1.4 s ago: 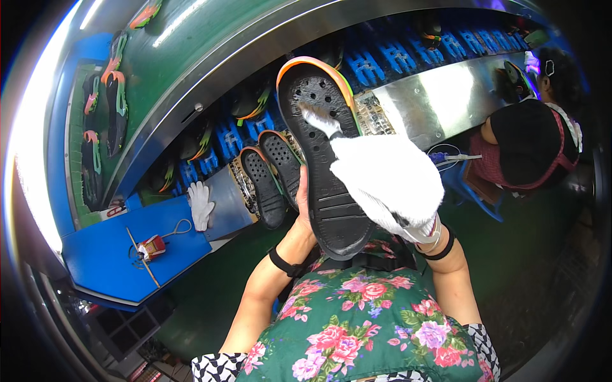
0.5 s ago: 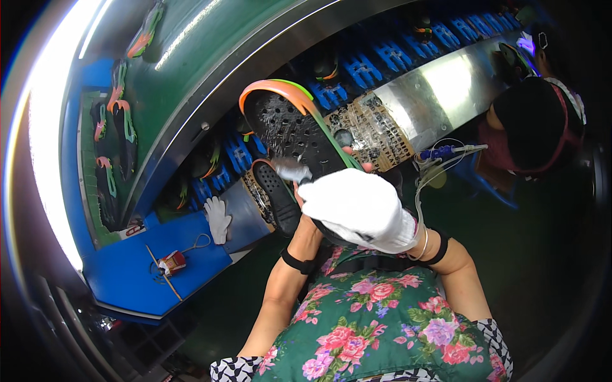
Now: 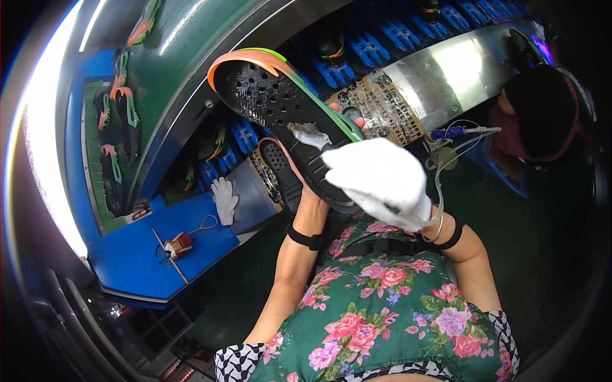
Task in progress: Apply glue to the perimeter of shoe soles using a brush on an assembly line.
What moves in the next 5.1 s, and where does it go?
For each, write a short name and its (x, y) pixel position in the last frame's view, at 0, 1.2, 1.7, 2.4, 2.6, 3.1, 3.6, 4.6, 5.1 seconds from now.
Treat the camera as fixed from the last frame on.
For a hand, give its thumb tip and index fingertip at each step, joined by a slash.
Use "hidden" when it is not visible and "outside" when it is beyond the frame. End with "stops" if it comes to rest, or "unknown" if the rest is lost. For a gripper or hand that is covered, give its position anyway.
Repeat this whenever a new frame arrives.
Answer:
glue brush with feed tube: (327, 148) (342, 185) (340, 180) (348, 180) (345, 178) (375, 67) (415, 162) (402, 142) (401, 142)
black sole with orange-green trim: (291, 124) (302, 116) (324, 120) (352, 117) (347, 114) (349, 130) (290, 126) (163, 105) (156, 46)
left hand: (279, 136)/(329, 107) (261, 131)/(320, 93) (280, 109)/(346, 99) (311, 108)/(340, 104) (306, 111)/(334, 109) (319, 129)/(365, 132) (252, 154)/(309, 129) (139, 154)/(183, 91) (136, 118)/(162, 96)
right hand: (348, 186)/(333, 177) (362, 201)/(357, 195) (366, 210)/(349, 205) (368, 209)/(353, 206) (365, 202)/(355, 197) (391, 94)/(378, 83) (437, 172)/(445, 161) (417, 146)/(414, 134) (413, 146)/(409, 135)

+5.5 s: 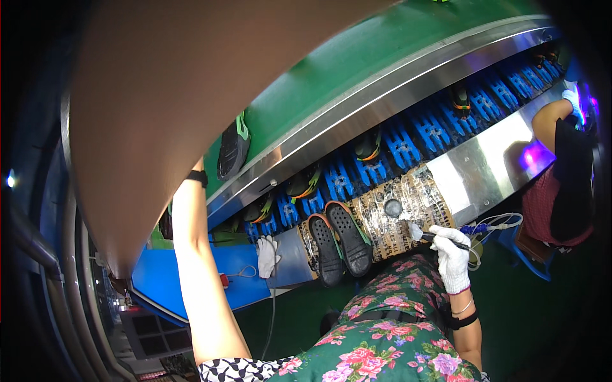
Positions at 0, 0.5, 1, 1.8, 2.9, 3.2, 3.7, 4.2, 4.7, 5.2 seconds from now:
glue brush with feed tube: (428, 237) (423, 238) (415, 234) (451, 228) (404, 235) (387, 230) (380, 188) (355, 222) (369, 218) (362, 249)
black sole with orange-green trim: hidden hidden hidden (281, 84) (374, 230) (382, 225) (386, 225) (371, 214) (369, 217) (365, 218)
left hand: (223, 103)/(219, 95) (222, 111)/(223, 100) (225, 166)/(233, 167) (270, 100)/(285, 123) (363, 245)/(376, 229) (337, 232)/(376, 211) (347, 230)/(394, 207) (339, 227)/(384, 209) (347, 228)/(390, 218) (341, 227)/(385, 221)
right hand: (437, 240)/(438, 231) (436, 241)/(436, 233) (426, 237)/(425, 227) (463, 235)/(464, 227) (419, 249)/(420, 237) (399, 244)/(400, 237) (395, 231)/(383, 215) (383, 254)/(374, 235) (379, 255)/(370, 240) (383, 270)/(372, 261)

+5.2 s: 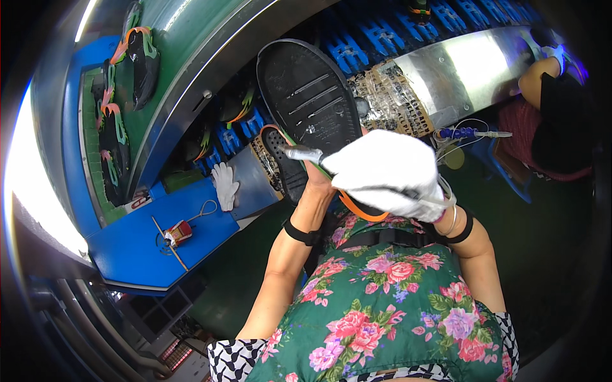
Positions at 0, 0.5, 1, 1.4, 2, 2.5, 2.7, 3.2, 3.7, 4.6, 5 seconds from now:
glue brush with feed tube: (323, 159) (338, 151) (337, 172) (350, 169) (356, 174) (354, 176) (359, 172) (362, 175) (359, 184) (369, 193) (372, 195)
black sole with orange-green trim: (320, 122) (314, 120) (293, 117) (286, 118) (277, 116) (278, 110) (276, 109) (269, 109) (277, 112) (284, 114) (287, 109)
left hand: (292, 137)/(345, 123) (293, 133)/(355, 129) (262, 132)/(330, 116) (264, 134)/(325, 110) (238, 139)/(315, 109) (269, 126)/(323, 109) (264, 126)/(319, 105) (252, 128)/(312, 102) (253, 132)/(318, 102) (280, 125)/(330, 111) (280, 117)/(331, 107)
right hand: (354, 183)/(339, 174) (357, 190)/(342, 178) (358, 200)/(348, 191) (368, 198)/(360, 187) (373, 195)/(368, 185) (371, 199)/(367, 192) (376, 197)/(371, 189) (379, 200)/(372, 193) (372, 218)/(362, 213) (387, 210)/(387, 202) (390, 201)/(388, 195)

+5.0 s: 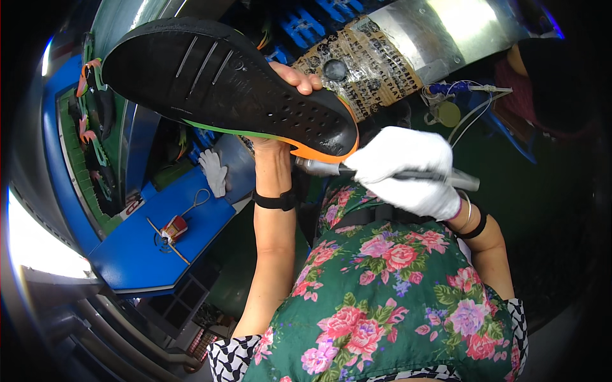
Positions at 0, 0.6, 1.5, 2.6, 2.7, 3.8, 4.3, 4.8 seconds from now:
glue brush with feed tube: (344, 170) (350, 157) (354, 168) (350, 159) (348, 167) (356, 109) (346, 80) (306, 93)
black sole with orange-green trim: (232, 90) (248, 85) (263, 81) (337, 77) (336, 77) (333, 102) (324, 88) (328, 94)
left hand: (227, 100)/(284, 77) (217, 105)/(294, 82) (243, 89)/(299, 72) (247, 58)/(350, 53) (253, 54)/(351, 54) (308, 106)/(335, 96) (280, 110)/(329, 76) (297, 113)/(340, 88)
right hand: (367, 175)/(362, 169) (375, 180)/(368, 174) (376, 183)/(375, 177) (375, 188)/(360, 186) (375, 194)/(359, 192) (381, 129)/(365, 117) (379, 114)/(368, 100) (353, 135)/(331, 107)

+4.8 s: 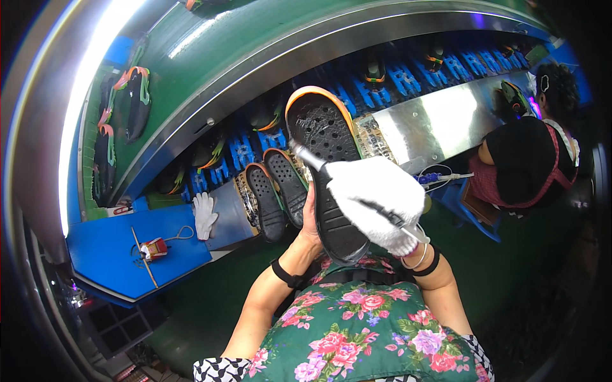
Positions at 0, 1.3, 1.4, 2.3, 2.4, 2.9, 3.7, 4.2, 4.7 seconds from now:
glue brush with feed tube: (323, 169) (323, 203) (320, 206) (327, 238) (330, 215) (332, 219) (359, 117) (377, 167) (367, 188)
black sole with orange-green trim: (330, 174) (286, 150) (286, 148) (313, 160) (322, 164) (344, 160) (327, 162) (199, 111) (163, 71)
left hand: (302, 183)/(340, 171) (258, 153)/(312, 121) (259, 151)/(315, 119) (262, 149)/(340, 141) (274, 148)/(346, 147) (304, 142)/(331, 146) (303, 160)/(347, 160) (146, 154)/(226, 89) (166, 106)/(200, 76)
right hand: (347, 205)/(338, 182) (342, 227)/(334, 217) (334, 234)/(324, 229) (349, 253)/(341, 247) (349, 237)/(339, 232) (352, 249)/(335, 241) (373, 147)/(362, 140) (394, 176)/(392, 162) (380, 193)/(376, 180)

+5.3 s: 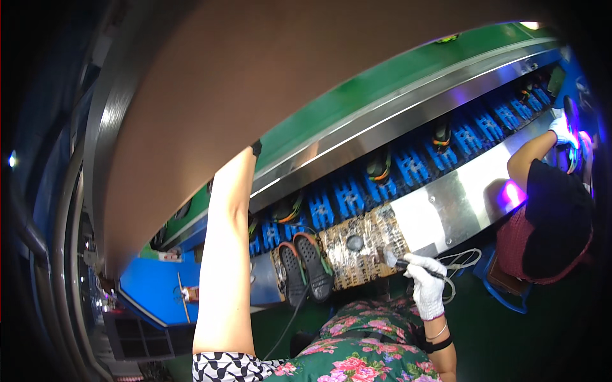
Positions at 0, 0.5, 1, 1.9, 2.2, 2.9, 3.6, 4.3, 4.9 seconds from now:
glue brush with feed tube: (402, 264) (396, 258) (366, 259) (317, 237) (304, 264) (298, 272) (315, 275) (315, 286) (318, 291)
black sole with orange-green trim: hidden (259, 136) (281, 207) (333, 270) (333, 267) (317, 258) (313, 257) (291, 248) (285, 245)
left hand: (286, 72)/(278, 66) (248, 151)/(249, 152) (285, 223)/(287, 213) (295, 267)/(332, 246) (299, 267)/(337, 258) (302, 264)/(337, 260) (289, 257)/(339, 252) (270, 256)/(318, 245) (251, 255)/(305, 241)
right hand: (411, 270)/(411, 261) (406, 264)/(405, 254) (380, 271)/(375, 265) (328, 272)/(314, 256) (325, 294)/(312, 280) (315, 297)/(305, 284) (327, 297)/(316, 288) (325, 307)/(314, 299) (328, 309)/(321, 300)

